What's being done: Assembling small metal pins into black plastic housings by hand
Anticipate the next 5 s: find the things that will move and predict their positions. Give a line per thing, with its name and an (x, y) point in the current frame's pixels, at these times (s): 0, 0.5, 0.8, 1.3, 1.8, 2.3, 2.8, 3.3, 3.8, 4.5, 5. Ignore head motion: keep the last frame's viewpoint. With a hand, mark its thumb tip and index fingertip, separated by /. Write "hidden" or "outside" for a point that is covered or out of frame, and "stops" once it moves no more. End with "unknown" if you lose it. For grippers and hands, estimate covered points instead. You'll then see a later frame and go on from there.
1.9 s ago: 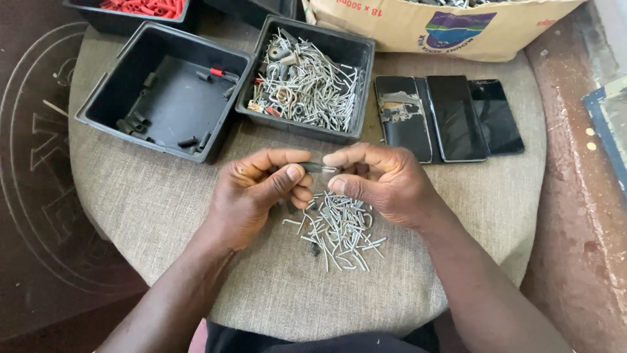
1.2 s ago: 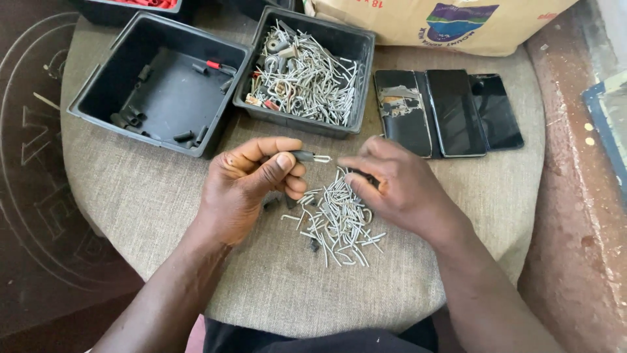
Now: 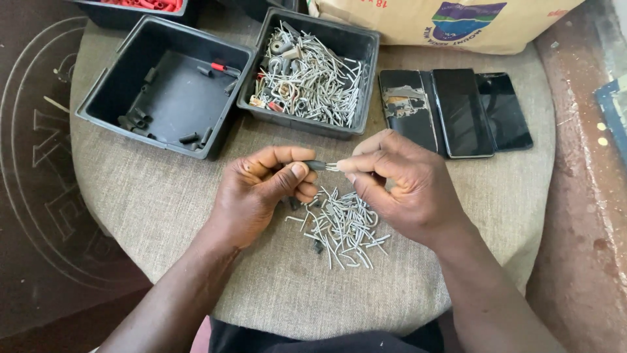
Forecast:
black plastic tube housing: (312, 165) (315, 168) (314, 168) (312, 163) (313, 159) (330, 155) (333, 156) (322, 162) (300, 158) stops
left hand: (302, 172)/(313, 155) (304, 173)/(315, 158) (303, 173)/(315, 159) (300, 169)/(313, 152) (304, 164)/(312, 151) (307, 173)/(318, 141) (302, 162)/(311, 156) (315, 174)/(320, 155) (294, 162)/(299, 150) stops
right hand: (350, 174)/(339, 164) (342, 175)/(334, 161) (334, 178)/(322, 162) (339, 173)/(332, 159) (335, 164)/(325, 151) (343, 158)/(336, 145) (344, 160)/(335, 145) (335, 165)/(327, 152) (335, 169)/(326, 160) (323, 219)/(317, 212) (346, 184)/(343, 181)

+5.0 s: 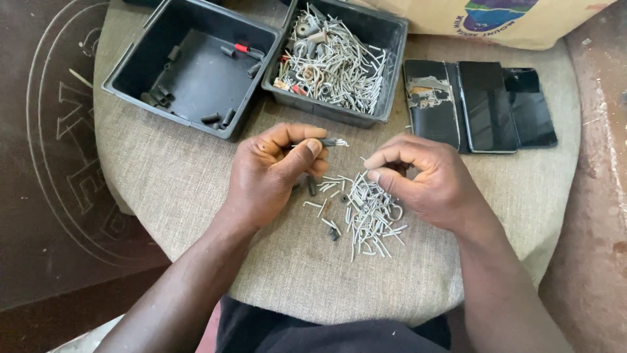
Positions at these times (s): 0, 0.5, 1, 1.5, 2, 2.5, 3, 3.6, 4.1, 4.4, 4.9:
black plastic tube housing: (325, 142) (333, 147) (334, 147) (336, 148) (333, 145) (331, 145) (331, 146) (340, 155) (343, 156) (344, 156) (347, 165)
long bent metal pin: (365, 162) (366, 142) (364, 141) (356, 148) (358, 150) (357, 150) (357, 152) (363, 161) hidden hidden hidden
straight metal pin: hidden hidden hidden hidden hidden hidden (388, 184) (376, 155) (365, 154) (364, 158) hidden
left hand: (317, 146)/(323, 133) (325, 151)/(330, 140) (327, 151)/(330, 138) (329, 153)/(334, 139) (325, 149)/(330, 135) (327, 150)/(330, 137) (325, 149)/(330, 137) (332, 160)/(338, 145) (333, 163)/(339, 148) (334, 166)/(340, 150) (338, 173)/(342, 154)
right hand: (370, 173)/(367, 169) (384, 143)/(384, 138) (381, 142)/(378, 141) (363, 159)/(357, 150) (398, 181)/(386, 168) (395, 196)/(398, 199) (388, 195)/(378, 178) (384, 160)/(387, 148) (372, 159)/(375, 150) (371, 167)/(372, 157) (356, 178)/(359, 167)

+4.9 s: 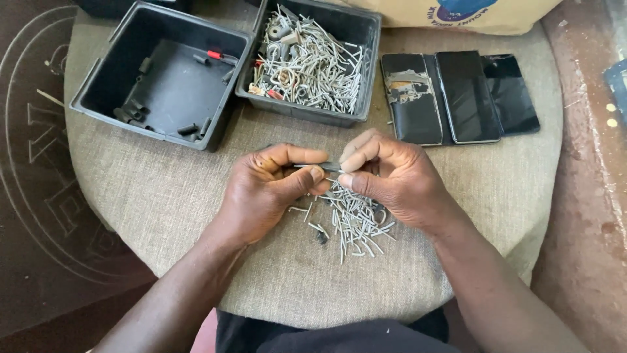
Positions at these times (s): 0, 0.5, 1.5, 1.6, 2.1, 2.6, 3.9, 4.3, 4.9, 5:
black plastic tube housing: (328, 167) (321, 159) (316, 158) (317, 158) (317, 157) (316, 155) (323, 163) stops
short metal pin: hidden hidden hidden hidden hidden (339, 213) (342, 161) stops
left hand: (319, 176)/(323, 156) (314, 171)/(319, 151) (308, 163)/(315, 148) (309, 164)/(316, 147) (308, 163)/(318, 148) (305, 160)/(314, 146) (313, 167)/(321, 151) (316, 171)/(323, 155) (321, 178)/(324, 161) (320, 177)/(324, 159)
right hand: (338, 180)/(340, 169) (349, 176)/(345, 156) (337, 224)/(328, 210) (337, 224)/(329, 209) (340, 214)/(339, 202) (345, 222)/(343, 214) (351, 161)/(351, 163) (354, 166)/(355, 170) (350, 172)/(348, 167) (347, 168)/(350, 167)

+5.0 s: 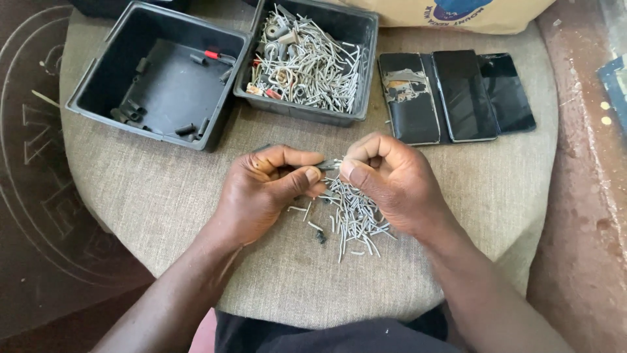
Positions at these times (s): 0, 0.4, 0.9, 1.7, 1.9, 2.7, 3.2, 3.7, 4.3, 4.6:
black plastic tube housing: (324, 166) (325, 172) (325, 176) (326, 174) (328, 171) (338, 168) (338, 168) (332, 165) (330, 163) (326, 165)
right hand: (346, 168)/(348, 167) (346, 178)/(342, 159) (341, 189)/(335, 174) (341, 186)/(339, 173) (343, 181)/(337, 165) (350, 177)/(344, 167) (349, 177)/(345, 169) (345, 171)/(337, 166) (337, 174)/(334, 158) (339, 169)/(332, 164)

